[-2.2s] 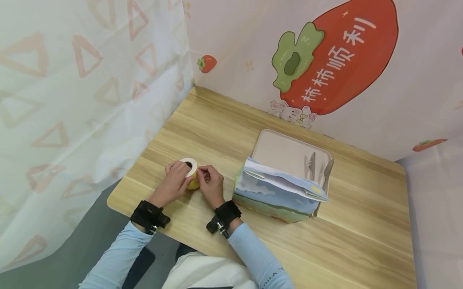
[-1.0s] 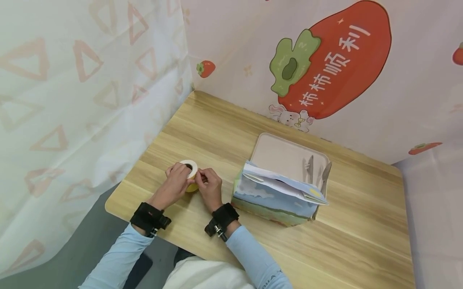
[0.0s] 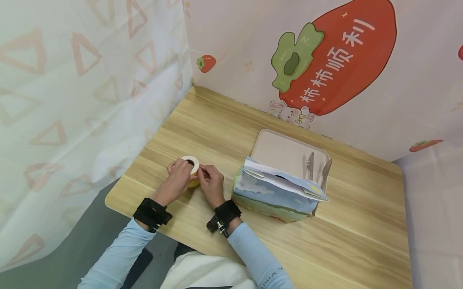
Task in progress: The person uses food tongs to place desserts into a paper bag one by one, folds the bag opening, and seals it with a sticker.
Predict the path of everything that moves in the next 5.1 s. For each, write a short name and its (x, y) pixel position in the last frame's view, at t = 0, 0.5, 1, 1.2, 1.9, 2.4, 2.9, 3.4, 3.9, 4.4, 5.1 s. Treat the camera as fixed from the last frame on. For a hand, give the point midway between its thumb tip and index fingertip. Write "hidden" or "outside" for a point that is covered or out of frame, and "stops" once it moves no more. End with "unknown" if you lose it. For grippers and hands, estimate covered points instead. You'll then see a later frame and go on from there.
roll of yellow stickers: (190, 169) (191, 169) (191, 169) (190, 169) (188, 170) (189, 171) (190, 170) (189, 169) (189, 169) (187, 169) (180, 165)
left hand: (190, 175) (191, 175) (191, 175) (190, 176) (187, 177) (188, 177) (190, 177) (189, 176) (190, 176) (188, 174) (179, 170)
right hand: (194, 168) (195, 168) (195, 167) (194, 167) (192, 171) (196, 174) (199, 175) (197, 171) (196, 174) (200, 177) (202, 178)

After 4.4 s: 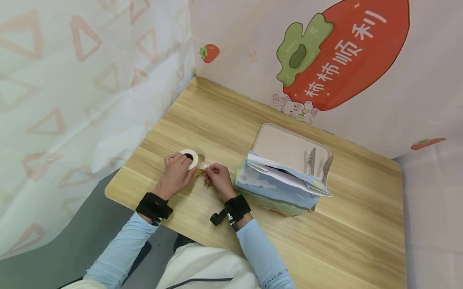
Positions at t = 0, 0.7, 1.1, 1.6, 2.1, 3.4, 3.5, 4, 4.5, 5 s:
roll of yellow stickers: (190, 162) (182, 158) stops
yellow sticker strip: (205, 167) (202, 170) (202, 175) (206, 178) (206, 179) (232, 182) (236, 181) (247, 188) (265, 203) (285, 212)
left hand: (190, 167) (180, 163) (180, 162) (186, 167) (195, 182) (227, 181) (231, 181) (243, 184) (262, 182) (270, 163)
right hand: (201, 170) (203, 171) (205, 174) (202, 176) (205, 178) (225, 189) (229, 188) (239, 189) (258, 193) (281, 198)

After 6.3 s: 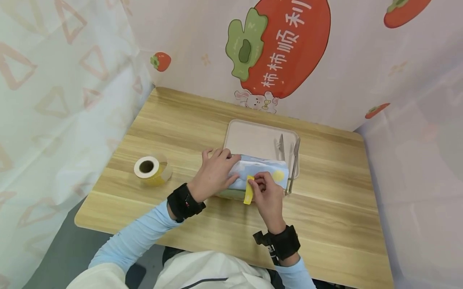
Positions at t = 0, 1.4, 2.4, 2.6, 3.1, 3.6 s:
right hand: (248, 180) (244, 184) (247, 196) (247, 196) (252, 199) (254, 199)

